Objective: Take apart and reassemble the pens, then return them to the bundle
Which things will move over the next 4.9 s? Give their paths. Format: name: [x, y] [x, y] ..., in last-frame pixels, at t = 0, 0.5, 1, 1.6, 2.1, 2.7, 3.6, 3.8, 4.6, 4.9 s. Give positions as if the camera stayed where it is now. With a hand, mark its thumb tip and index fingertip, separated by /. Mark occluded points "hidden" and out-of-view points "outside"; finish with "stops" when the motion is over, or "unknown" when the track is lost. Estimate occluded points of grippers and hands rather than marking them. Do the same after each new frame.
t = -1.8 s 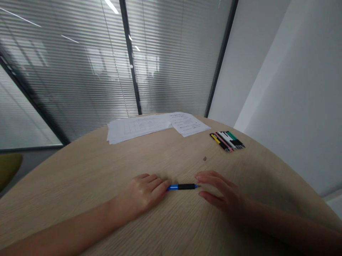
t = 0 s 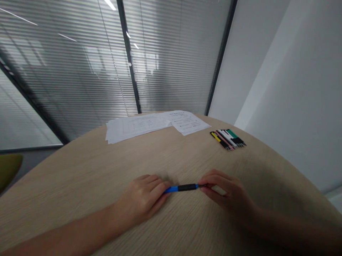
blue pen with black grip: [174, 189] [175, 190] [176, 190] [176, 193] [177, 194] [177, 195] [176, 194] [176, 196] [177, 201] [182, 186]
small metal pen tip cone: [201, 186] [201, 187] [201, 186] [200, 190] [201, 193] [201, 194] [200, 195] [200, 197] hidden hidden
left hand: [169, 193]/[171, 189] [169, 194]/[172, 191] [169, 194]/[173, 191] [168, 195]/[172, 192] [169, 198]/[173, 194] [169, 197]/[173, 194] [165, 198]/[173, 192] [160, 201]/[173, 194] [168, 198]/[174, 194] [167, 191]/[172, 185]
right hand: [203, 186]/[199, 189] [201, 188]/[200, 190] [204, 186]/[196, 181] [202, 191]/[199, 192] [203, 193]/[204, 198] [204, 195]/[205, 199] [201, 193]/[205, 204] [201, 195]/[209, 207] [204, 210]/[205, 212] [208, 183]/[206, 185]

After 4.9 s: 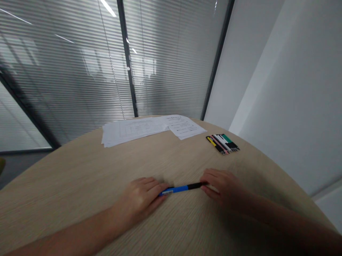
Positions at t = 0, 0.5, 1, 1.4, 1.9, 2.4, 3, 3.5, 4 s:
blue pen with black grip: [180, 189] [176, 182] [178, 179] [209, 146] stops
left hand: [166, 195]/[170, 189] [163, 187]/[159, 198] [162, 186]/[158, 195] [156, 180]/[155, 183] [156, 181]/[155, 183] [156, 179]/[156, 180] [158, 176]/[156, 159] [169, 164]/[164, 150] [170, 159]/[165, 149]
right hand: [204, 186]/[203, 188] [203, 181]/[200, 179] [202, 176]/[200, 177] [218, 155]/[220, 158] [219, 154]/[223, 158] [219, 154]/[224, 157] [204, 163]/[201, 154] [190, 159]/[189, 149] [189, 158]/[187, 149]

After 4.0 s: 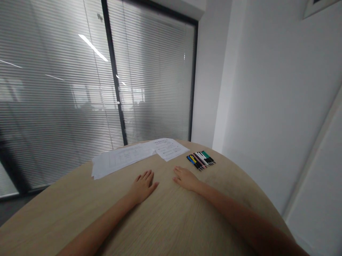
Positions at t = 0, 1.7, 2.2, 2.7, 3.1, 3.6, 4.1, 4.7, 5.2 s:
blue pen with black grip: [193, 162] [193, 162] [193, 162] [191, 164] [189, 163] [192, 164] hidden hidden [168, 169]
bundle of assorted pens: [201, 160] [201, 160] [200, 161] [199, 162] [197, 162] [199, 162] [199, 161] [198, 165] [171, 172]
right hand: [174, 179]/[173, 171] [184, 170]/[182, 162] unknown

